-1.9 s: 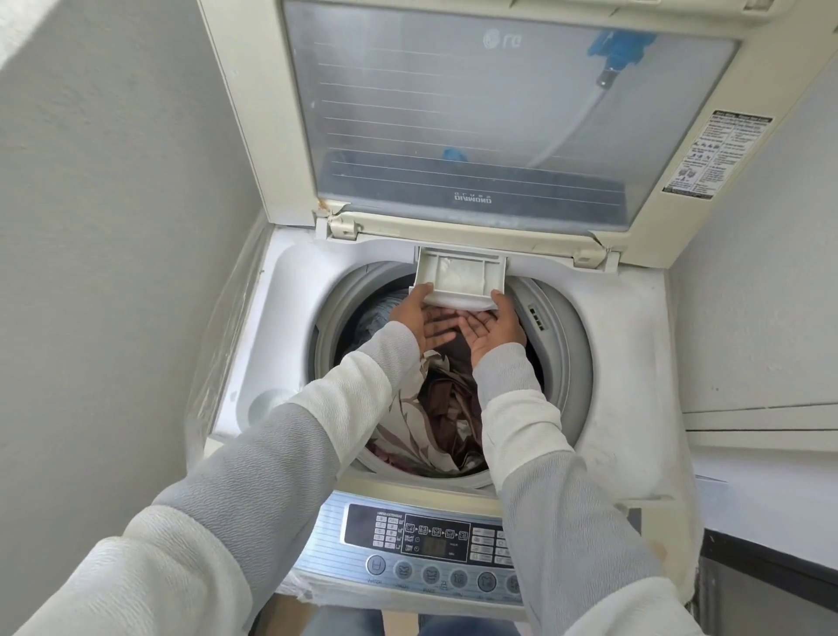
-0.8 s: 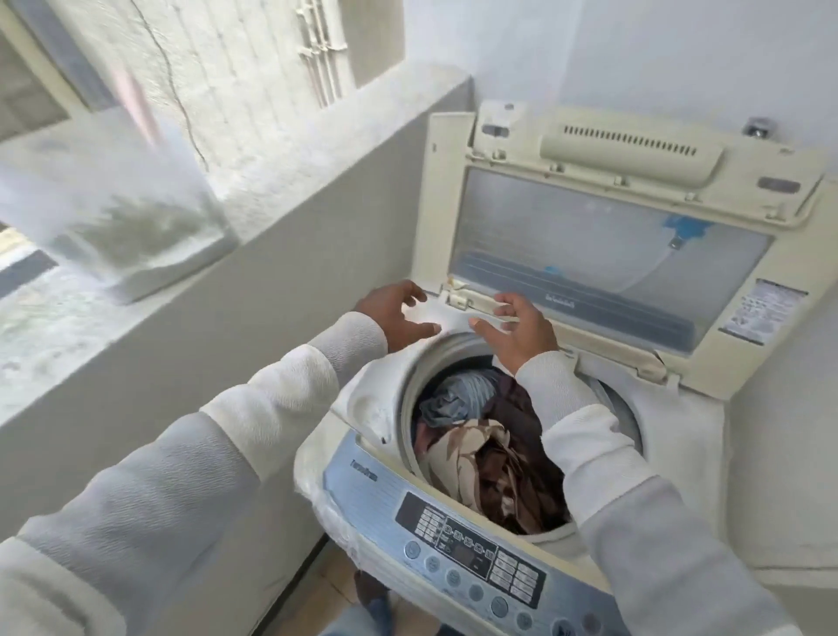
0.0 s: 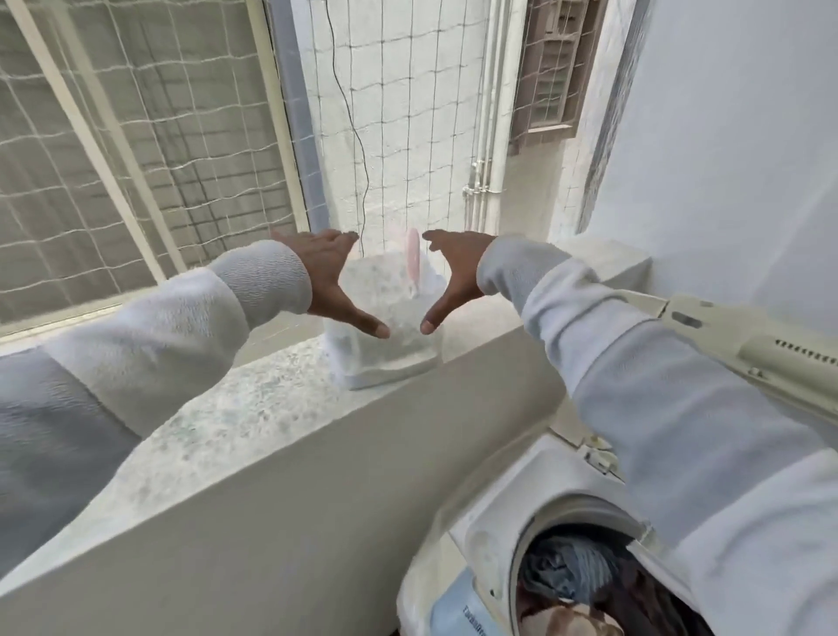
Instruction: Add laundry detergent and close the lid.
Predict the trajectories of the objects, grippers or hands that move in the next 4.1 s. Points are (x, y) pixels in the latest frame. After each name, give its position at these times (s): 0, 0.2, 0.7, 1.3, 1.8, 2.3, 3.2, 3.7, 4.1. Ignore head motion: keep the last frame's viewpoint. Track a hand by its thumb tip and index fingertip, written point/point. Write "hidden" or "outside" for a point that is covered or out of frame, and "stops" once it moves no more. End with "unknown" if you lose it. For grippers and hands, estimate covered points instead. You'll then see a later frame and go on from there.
translucent plastic detergent tub: (381, 321) (384, 322) (481, 332) (594, 517) (597, 514) (601, 519) (596, 522) stops
pink-handled plastic spoon: (414, 262) (413, 264) (525, 283) (643, 504) (640, 513) (635, 510) (632, 561) (618, 549) (602, 555)
left hand: (392, 334)/(359, 233) (392, 348)/(372, 254) (481, 369)/(477, 260) (574, 550)/(602, 463) (585, 557)/(597, 462) (583, 566)/(598, 462) (578, 569)/(600, 467) (566, 562)/(592, 466) (567, 563)/(594, 468)
right hand: (415, 331)/(422, 240) (405, 330)/(422, 256) (500, 360)/(537, 278) (600, 565)/(655, 492) (594, 555)/(649, 500) (631, 506)/(642, 500) (650, 570)/(635, 560) (625, 560)/(617, 548) (605, 557)/(594, 548)

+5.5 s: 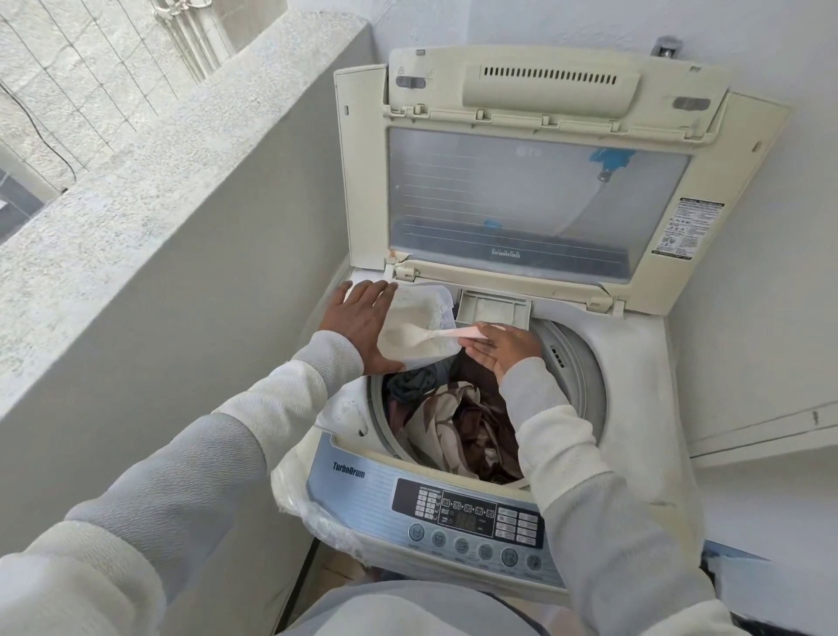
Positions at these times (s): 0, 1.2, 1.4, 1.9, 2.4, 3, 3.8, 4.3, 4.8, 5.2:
pink-handled plastic spoon: (448, 333) (524, 286) (536, 302) (535, 306) (530, 311) (442, 317) (408, 344) (435, 340) (447, 343) (480, 310)
left hand: (406, 365)/(392, 280) (409, 355)/(390, 270) (408, 356)/(391, 272) (400, 367)/(392, 280) stops
right hand: (475, 326)/(475, 327) (561, 287)/(563, 288) (569, 306)/(573, 306) (553, 301)/(550, 300) (539, 314)/(536, 312) (452, 317)/(445, 314) (406, 342)/(400, 351) (446, 333)/(444, 333) (473, 336)/(471, 336) (523, 307)/(522, 307)

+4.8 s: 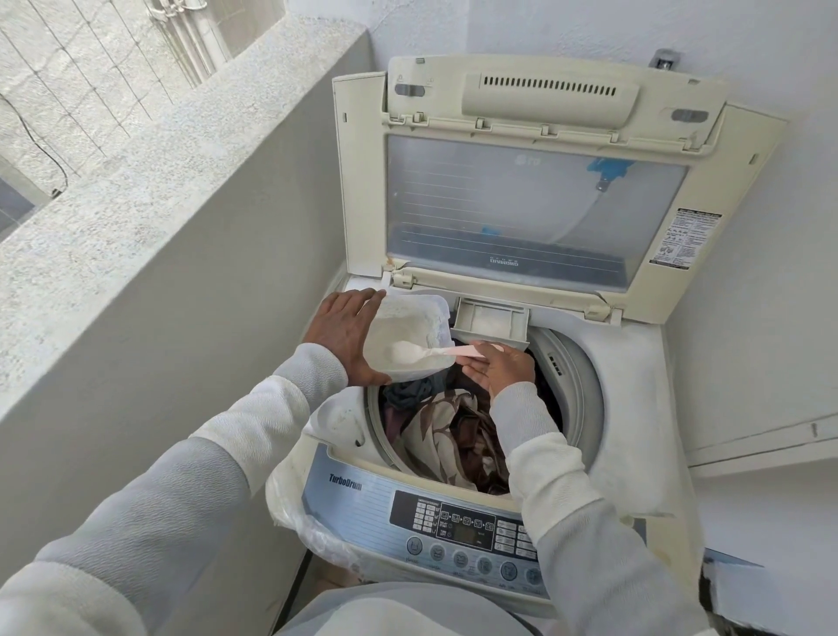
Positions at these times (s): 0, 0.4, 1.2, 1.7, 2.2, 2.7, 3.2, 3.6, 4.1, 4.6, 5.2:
pink-handled plastic spoon: (445, 351) (479, 319) (525, 314) (530, 316) (516, 308) (414, 347) (430, 350) (408, 343) (438, 343) (461, 338) (554, 319)
right hand: (471, 345)/(469, 345) (522, 317)/(521, 316) (543, 311)/(541, 314) (539, 322)/(530, 318) (548, 309)/(546, 307) (414, 349)/(408, 347) (428, 349)/(423, 354) (400, 347)/(392, 351) (452, 337)/(450, 337) (491, 333)/(491, 332) (583, 317)/(584, 318)

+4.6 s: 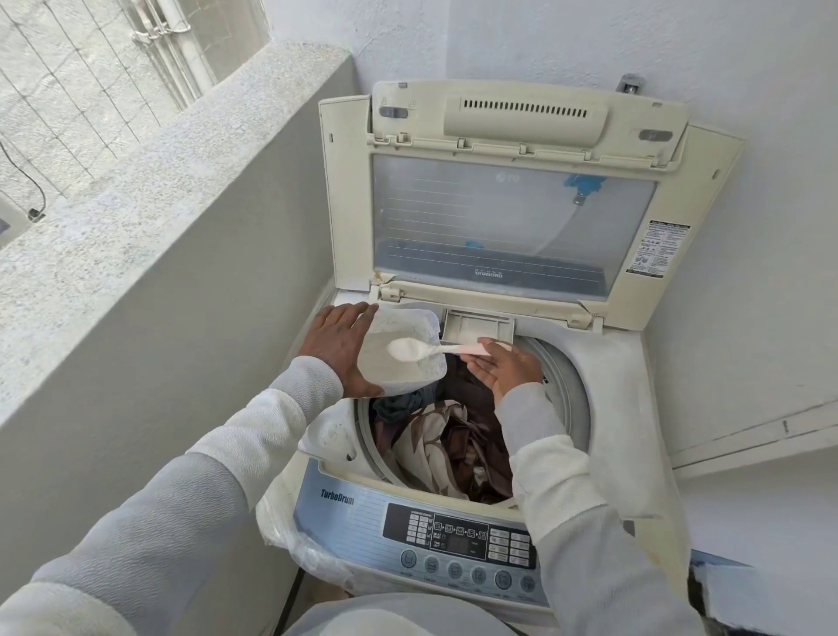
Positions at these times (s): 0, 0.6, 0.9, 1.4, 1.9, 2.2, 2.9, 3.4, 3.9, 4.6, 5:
pink-handled plastic spoon: (449, 349) (539, 329) (528, 330) (501, 325) (499, 328) (414, 341) (416, 366) (415, 365) (430, 367) (520, 325) (540, 333)
right hand: (478, 343)/(479, 342) (566, 325)/(567, 327) (547, 322)/(539, 331) (506, 331)/(499, 325) (529, 327)/(529, 325) (415, 346)/(406, 341) (415, 366)/(405, 374) (421, 360)/(419, 358) (451, 361)/(456, 360) (552, 329)/(553, 330) (559, 329)/(563, 330)

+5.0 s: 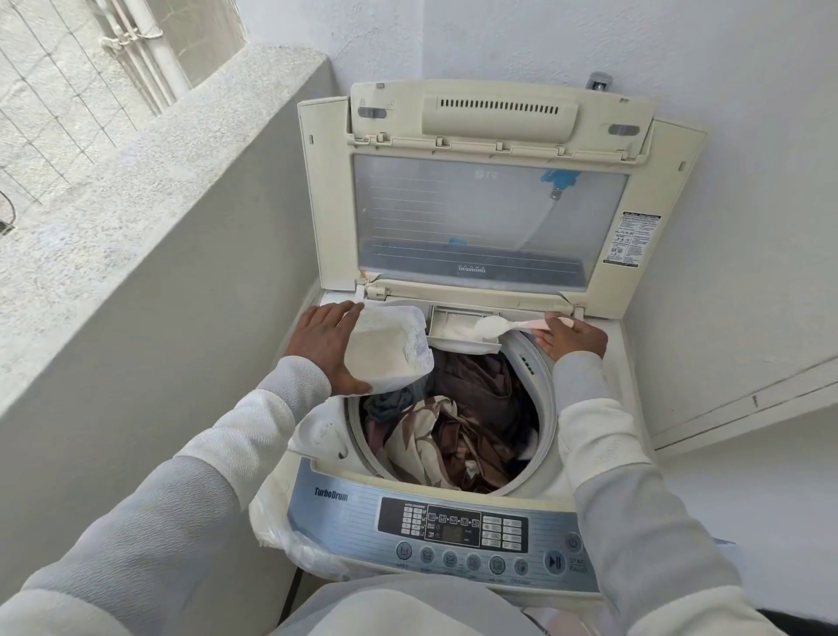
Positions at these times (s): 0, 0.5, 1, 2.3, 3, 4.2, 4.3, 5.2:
pink-handled plastic spoon: (524, 324) (504, 321) (503, 323) (424, 358) (501, 320) (500, 331) (508, 326) (397, 346)
right hand: (542, 320)/(545, 321) (514, 318)/(509, 316) (520, 325)/(523, 324) (442, 353)/(450, 353) (513, 320)/(506, 316) (509, 334)/(505, 329) (520, 330)/(515, 324) (399, 342)/(398, 342)

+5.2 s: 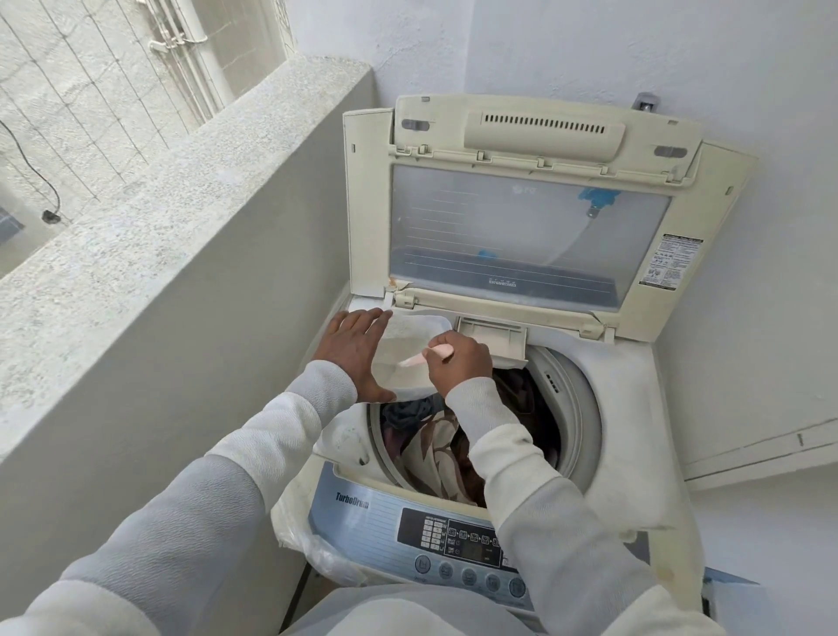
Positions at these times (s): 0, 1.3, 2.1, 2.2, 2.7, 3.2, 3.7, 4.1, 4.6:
white detergent dispenser drawer: (492, 341) (492, 341) (492, 341) (492, 341) (492, 341) (495, 339) (497, 329) (498, 325) (505, 314)
translucent plastic detergent tub: (407, 354) (192, 258) (3, 271) (2, 251) (65, 261) hidden hidden hidden hidden
pink-handled plastic spoon: (424, 355) hidden hidden (16, 169) (18, 150) hidden hidden hidden hidden
left hand: (397, 395)/(388, 307) (184, 250)/(61, 210) (12, 269)/outside (46, 246)/outside (459, 326)/(440, 237) (472, 356)/(489, 286) (463, 334)/(491, 288) (466, 334)/(493, 286) (489, 182)/(457, 72)
right hand: (427, 352)/(426, 352) (225, 230)/(98, 143) (31, 233)/outside (36, 229)/outside (453, 316)/(476, 244) (504, 361)/(516, 294) (517, 345)/(515, 296) (514, 338)/(514, 296) (583, 187)/(656, 105)

